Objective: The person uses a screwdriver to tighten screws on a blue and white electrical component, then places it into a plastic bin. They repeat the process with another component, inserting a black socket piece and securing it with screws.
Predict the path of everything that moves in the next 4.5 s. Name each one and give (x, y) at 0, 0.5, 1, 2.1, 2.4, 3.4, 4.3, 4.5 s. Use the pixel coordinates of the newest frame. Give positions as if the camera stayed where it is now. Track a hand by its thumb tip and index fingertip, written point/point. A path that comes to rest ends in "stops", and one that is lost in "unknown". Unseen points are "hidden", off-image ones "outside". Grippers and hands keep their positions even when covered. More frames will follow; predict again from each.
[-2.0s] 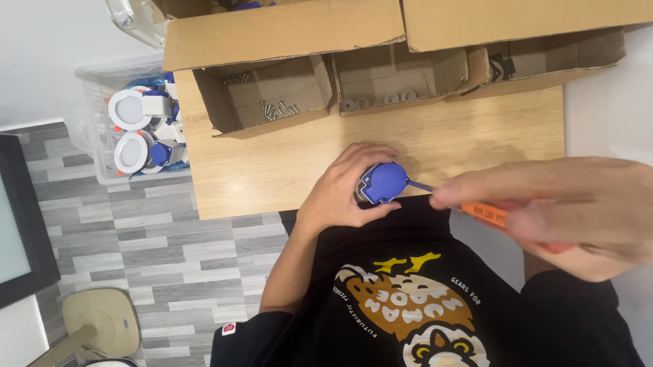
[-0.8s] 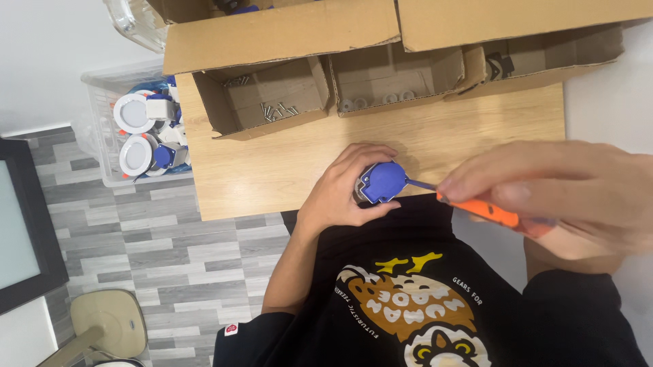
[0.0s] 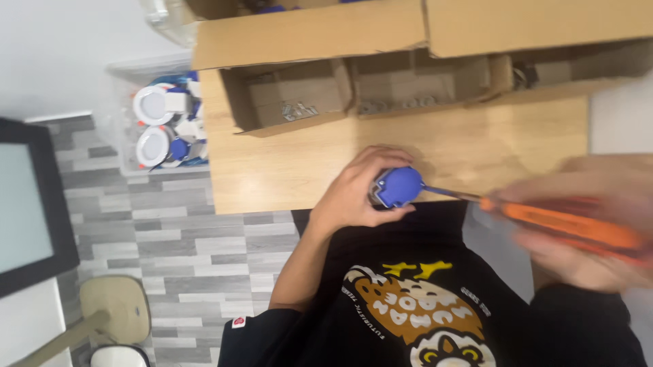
blue and white industrial socket: (397, 189) (394, 185) (391, 177) (386, 175) (388, 177) (389, 191) stops
orange-handled screwdriver: (541, 219) (508, 129) (364, 97) (363, 101) (394, 107) (499, 206) (505, 206) (514, 210)
small silver screw: hidden hidden hidden (264, 96) (284, 106) (330, 195) (351, 201) (364, 206)
left hand: (414, 213)/(407, 164) (413, 216)/(401, 162) (412, 206)/(392, 152) (409, 206)/(389, 149) (410, 208)/(388, 151) (338, 200)/(329, 176) (351, 196)/(349, 195) (363, 200)/(360, 198)
right hand: (514, 184)/(511, 134) (561, 121)/(551, 103) (374, 107)/(392, 104) (386, 111)/(412, 103) (420, 116)/(463, 110) (555, 221)/(627, 214) (559, 215)/(625, 208) (562, 220)/(636, 205)

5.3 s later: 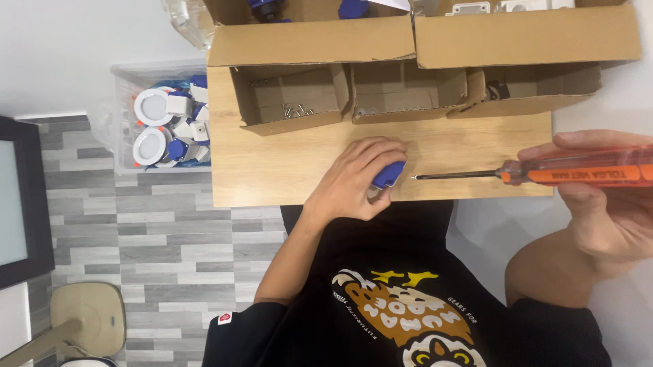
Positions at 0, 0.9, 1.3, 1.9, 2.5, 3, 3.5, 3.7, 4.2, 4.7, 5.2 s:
blue and white industrial socket: (387, 175) (389, 161) stops
orange-handled screwdriver: (536, 171) (511, 151) (479, 158) (471, 144) (481, 148) (475, 157) (477, 154) (472, 151) (472, 154) stops
small silver screw: (413, 177) (406, 150) (406, 150) (405, 139) stops
left hand: (389, 189)/(404, 158) (416, 172)/(394, 138) (418, 179)/(394, 136) stops
right hand: (570, 177)/(561, 138) (515, 162)/(504, 126) (473, 170)/(462, 133) (468, 171)/(485, 118) (429, 160)/(490, 131) (467, 169)/(473, 126) (419, 186)/(499, 133) (460, 179)/(479, 122) (445, 173)/(479, 117) (485, 171)/(469, 162) (446, 183)/(471, 131)

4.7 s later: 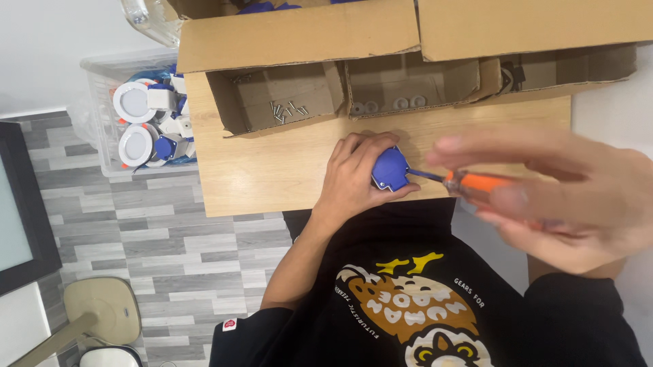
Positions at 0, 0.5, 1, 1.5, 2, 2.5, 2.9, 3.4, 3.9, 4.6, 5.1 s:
orange-handled screwdriver: (482, 190) (479, 189) (479, 196) (476, 196) (475, 193) (479, 193) (486, 192) (474, 189) (473, 207) (470, 206) (477, 193)
right hand: (498, 201)/(480, 201) (452, 212)/(483, 170) (489, 210)/(479, 196) (486, 191)/(465, 198) (444, 212)/(480, 186) (459, 211)/(488, 182) (504, 207)/(503, 185) (432, 202)/(486, 169) (492, 222)/(447, 198) (487, 195)/(443, 183) (430, 215)/(487, 174)

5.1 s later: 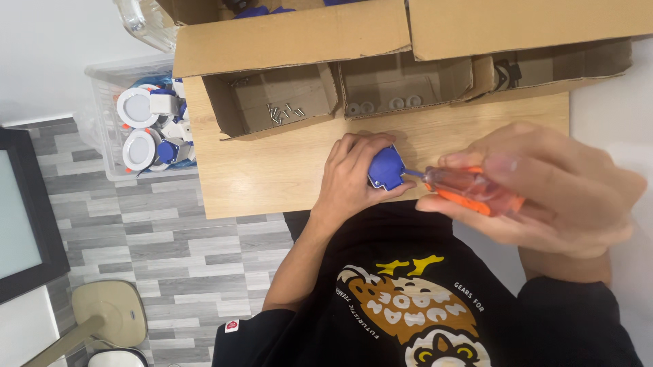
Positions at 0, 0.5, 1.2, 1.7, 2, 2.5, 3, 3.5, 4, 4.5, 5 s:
blue and white industrial socket: (386, 168) (384, 170) (386, 169) (384, 169) (385, 168) (392, 161) (398, 167) stops
orange-handled screwdriver: (469, 191) (535, 176) (511, 132) (462, 140) (443, 140) (437, 138) (426, 135) stops
left hand: (415, 185)/(389, 142) (414, 185)/(388, 144) (417, 188)/(382, 141) (415, 184)/(382, 143) (414, 193)/(377, 144) (409, 189)/(378, 145) (402, 186)/(397, 167) (413, 204)/(386, 137) (400, 189)/(396, 151) (405, 201)/(388, 139) (399, 190)/(399, 155)
right hand: (424, 213)/(478, 171) (570, 176)/(590, 169) (548, 130)/(612, 103) (484, 148)/(519, 125) (469, 146)/(488, 131) (463, 141)/(477, 131) (451, 178)/(441, 130) (411, 187)/(415, 144) (418, 191)/(419, 132) (413, 192)/(421, 147) (423, 193)/(420, 132)

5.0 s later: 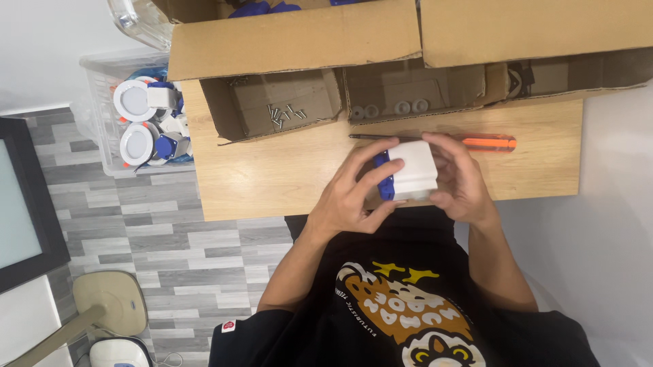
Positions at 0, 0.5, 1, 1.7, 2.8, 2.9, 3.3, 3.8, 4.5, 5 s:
left hand: (405, 199)/(406, 163) (411, 212)/(395, 142) (405, 192)/(400, 153) (406, 201)/(394, 142) (404, 200)/(399, 152) (405, 198)/(400, 153) (410, 200)/(398, 144) (401, 192)/(394, 146) (408, 207)/(390, 141) (406, 198)/(402, 158)
right hand: (429, 200)/(428, 136) (417, 201)/(430, 148) (430, 202)/(422, 133) (411, 202)/(420, 159) (416, 211)/(424, 140) (420, 205)/(423, 135) (414, 199)/(419, 143) (408, 200)/(421, 136) (412, 200)/(422, 154) (414, 194)/(423, 137)

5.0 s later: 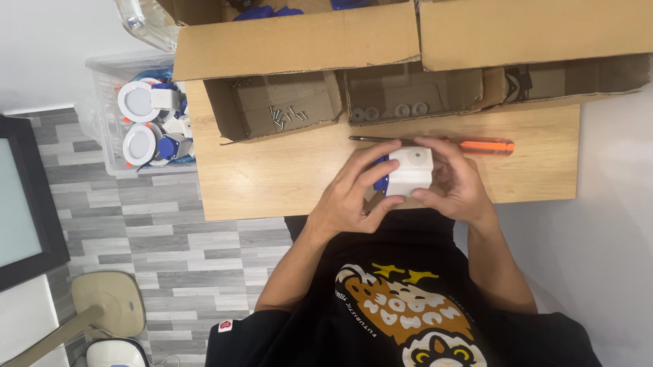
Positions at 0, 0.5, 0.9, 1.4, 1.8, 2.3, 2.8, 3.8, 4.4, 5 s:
blue and white industrial socket: (404, 171) (398, 173) (401, 169) (406, 171) (410, 175) (411, 177) (408, 181) (405, 179) (406, 176) (412, 183)
left hand: (406, 198)/(402, 159) (417, 210)/(389, 140) (410, 195)/(391, 141) (401, 192)/(401, 156) (406, 202)/(398, 147) (400, 195)/(409, 172) (410, 212)/(397, 152) (399, 208)/(393, 157) (401, 202)/(401, 174) (405, 209)/(402, 179)
right hand: (414, 195)/(423, 139) (400, 202)/(414, 158) (401, 204)/(421, 154) (415, 192)/(424, 136) (411, 199)/(426, 145) (421, 202)/(423, 144) (410, 215)/(422, 144) (403, 209)/(421, 164) (415, 209)/(420, 137) (408, 211)/(421, 149)

